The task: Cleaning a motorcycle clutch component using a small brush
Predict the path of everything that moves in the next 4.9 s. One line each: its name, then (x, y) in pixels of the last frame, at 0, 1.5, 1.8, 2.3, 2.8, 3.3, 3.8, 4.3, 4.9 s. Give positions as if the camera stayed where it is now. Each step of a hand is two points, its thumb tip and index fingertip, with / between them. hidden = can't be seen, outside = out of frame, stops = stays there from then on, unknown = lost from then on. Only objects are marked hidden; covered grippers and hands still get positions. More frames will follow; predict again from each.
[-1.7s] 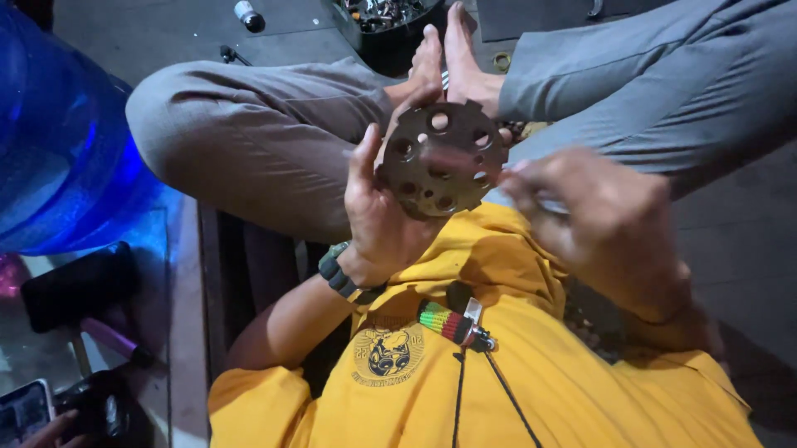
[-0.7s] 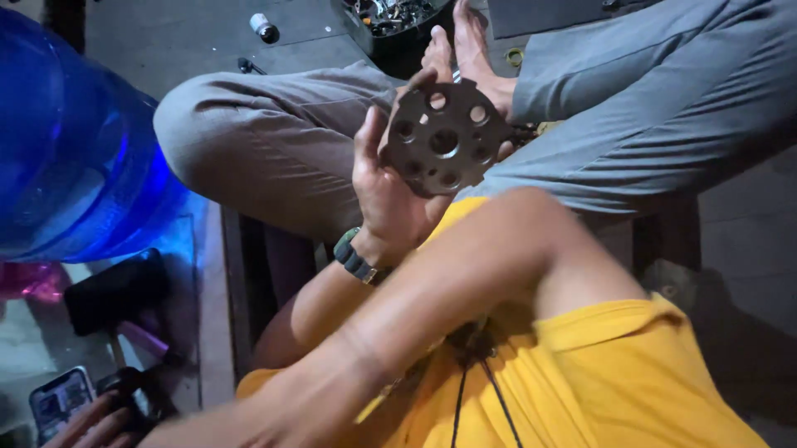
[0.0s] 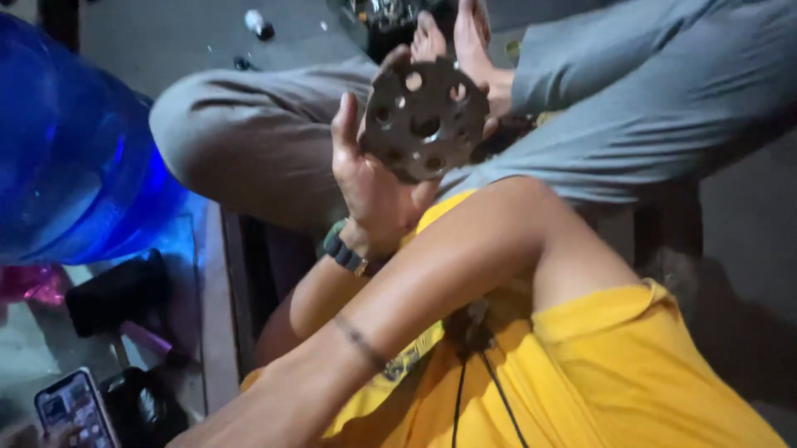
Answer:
round metal clutch plate with holes: (425, 119) (433, 148) (431, 146) (429, 147) (434, 148) stops
pink toothbrush: hidden (490, 179) (477, 196) (487, 184) (499, 177) (512, 163) (490, 182) (486, 183) (483, 189)
left hand: (353, 101)/(409, 60) (375, 121)/(418, 88) (374, 121)/(418, 84) (375, 121)/(417, 87) (382, 124)/(427, 90) (378, 124)/(424, 89) (384, 125)/(429, 89) stops
right hand: outside (494, 186)/(495, 169) (486, 202)/(482, 183) (494, 199)/(484, 180) (503, 191)/(499, 177) (509, 181)/(510, 170) (495, 194)/(496, 179) stops

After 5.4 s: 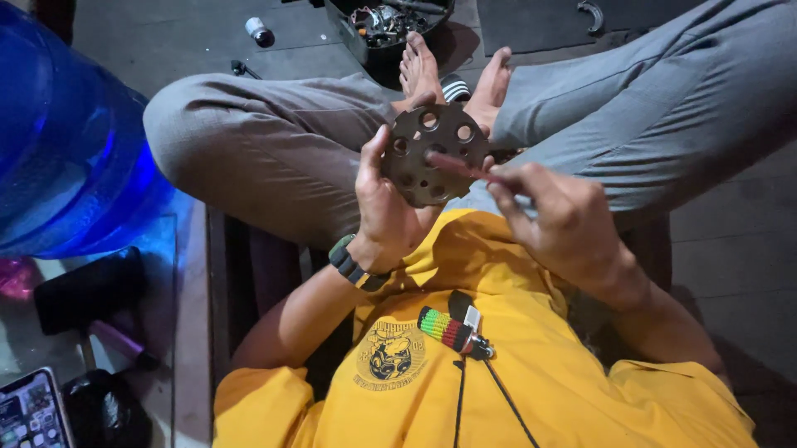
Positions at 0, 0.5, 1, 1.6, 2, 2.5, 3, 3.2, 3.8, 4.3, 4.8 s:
round metal clutch plate with holes: (433, 154) (432, 155) (432, 153) (435, 157) (434, 156) (435, 157) (436, 153) (433, 157) (432, 154) (429, 151) (413, 151)
pink toothbrush: (489, 178) (495, 172) (481, 188) (499, 171) (498, 171) (491, 177) (485, 189) (499, 172) (511, 166) (477, 211) (493, 153)
left hand: (386, 126)/(429, 100) (383, 127)/(429, 103) (384, 124)/(424, 102) (387, 128)/(432, 102) (388, 126)/(428, 100) (389, 127)/(433, 109) (388, 127)/(437, 105) (388, 127)/(433, 105) (385, 126)/(430, 99) (380, 130)/(423, 110) (360, 119)/(425, 98)
right hand: (492, 190)/(497, 179) (494, 188)/(501, 179) (484, 201)/(488, 193) (497, 187)/(505, 181) (499, 187)/(504, 176) (490, 192)/(497, 182) (491, 199)/(499, 189) (503, 188)/(508, 179) (505, 182)/(511, 173) (483, 226)/(482, 195) (497, 174)/(515, 164)

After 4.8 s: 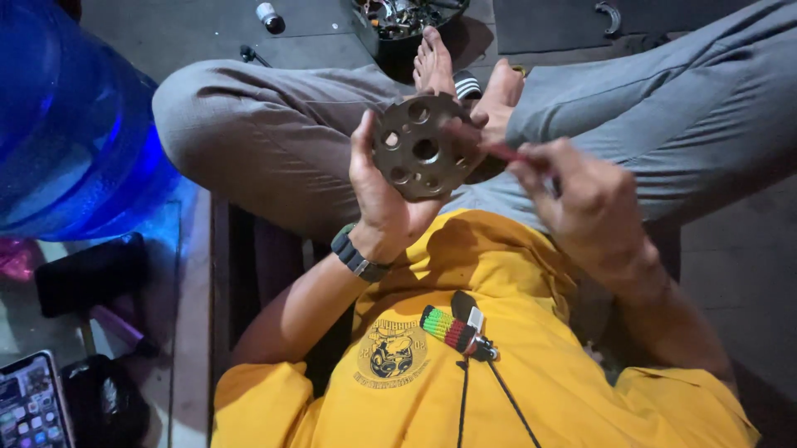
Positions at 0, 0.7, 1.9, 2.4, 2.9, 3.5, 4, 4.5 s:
round metal clutch plate with holes: (425, 147) (426, 140) (445, 184) (450, 193) (452, 196) stops
pink toothbrush: (507, 153) (534, 99) (536, 141) (527, 167) (555, 146) (539, 164) (557, 145) (540, 169)
left hand: (372, 112)/(440, 93) (370, 107)/(443, 89) (397, 153)/(488, 149) (395, 152)/(487, 151) (397, 158)/(487, 153) (396, 157)/(489, 155) (398, 156)/(485, 153) (403, 160)/(500, 163)
right hand: (510, 175)/(528, 165) (553, 130)/(547, 109) (525, 140)/(561, 125) (513, 170)/(555, 149) (538, 151)/(580, 133) (532, 159)/(574, 147) (540, 150)/(593, 135) (533, 162)/(583, 143)

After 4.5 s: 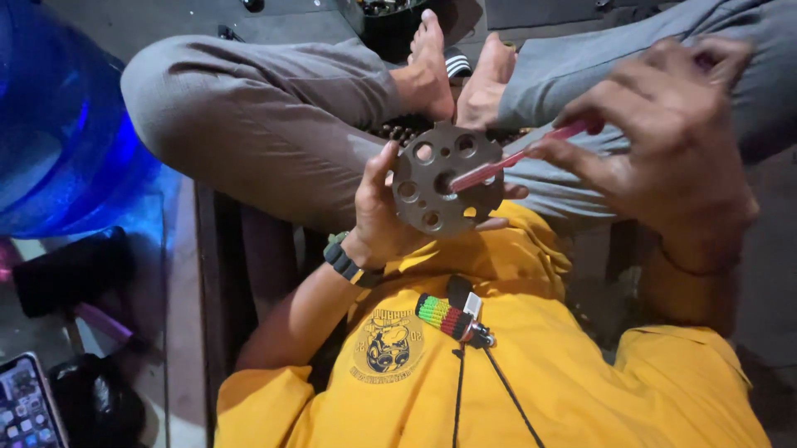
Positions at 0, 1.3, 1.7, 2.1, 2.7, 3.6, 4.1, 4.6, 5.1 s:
round metal clutch plate with holes: (447, 180) (450, 184) (452, 186) (460, 189) stops
pink toothbrush: (533, 148) (542, 126) (531, 141) (515, 163) (527, 144) (513, 167) (528, 150) (508, 177) (527, 143)
left hand: (390, 143)/(492, 142) (393, 145)/(493, 141) (398, 146)/(496, 146) (410, 151)/(495, 146) stops
right hand: (526, 141)/(577, 120) (529, 126)/(587, 108) (517, 140)/(570, 118) (503, 164)/(548, 139) (516, 147)/(565, 124) (500, 170)/(544, 146) (515, 151)/(564, 131) (492, 182)/(535, 154) (512, 146)/(564, 125)

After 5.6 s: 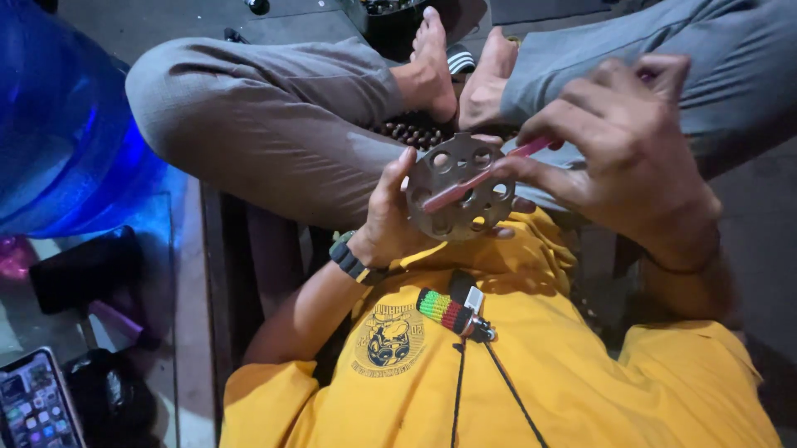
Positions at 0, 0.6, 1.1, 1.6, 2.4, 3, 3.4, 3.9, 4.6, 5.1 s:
pink toothbrush: (504, 163) (523, 139) (508, 165) (525, 138) (509, 166) (518, 145) (505, 169) (525, 135) (522, 139) (517, 155)
right hand: (495, 167)/(539, 140) (506, 143)/(561, 120) (493, 167)/(542, 141) (506, 142)/(564, 121) (496, 166)/(546, 142) (505, 154)/(561, 119) (491, 174)/(538, 147) (510, 141)/(564, 115) (506, 146)/(558, 124) (514, 156)/(551, 126)

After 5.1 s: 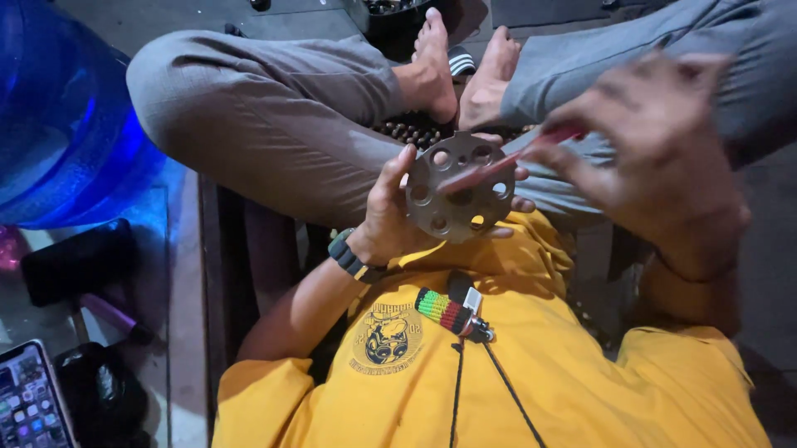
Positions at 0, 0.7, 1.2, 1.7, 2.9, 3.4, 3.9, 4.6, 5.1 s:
round metal clutch plate with holes: (460, 188) (457, 183) (452, 182) stops
pink toothbrush: (521, 156) (523, 164) (524, 139) (523, 149) (528, 143) (514, 171) (510, 189) (520, 155) (508, 181)
left hand: (410, 146)/(498, 143) (402, 142)/(500, 147) (398, 139)/(490, 140) (395, 139)/(490, 144) (398, 138)/(497, 152) (400, 135)/(491, 139) (398, 133)/(483, 129) (397, 136)/(489, 140) (400, 138)/(485, 139)
right hand: (518, 157)/(555, 127) (553, 167)/(551, 146) (543, 163)/(549, 143) (541, 172)/(537, 151) (547, 166)/(546, 146) (537, 189)/(542, 169) (533, 199)/(536, 180) (537, 180)/(543, 159) (535, 196)/(541, 177)

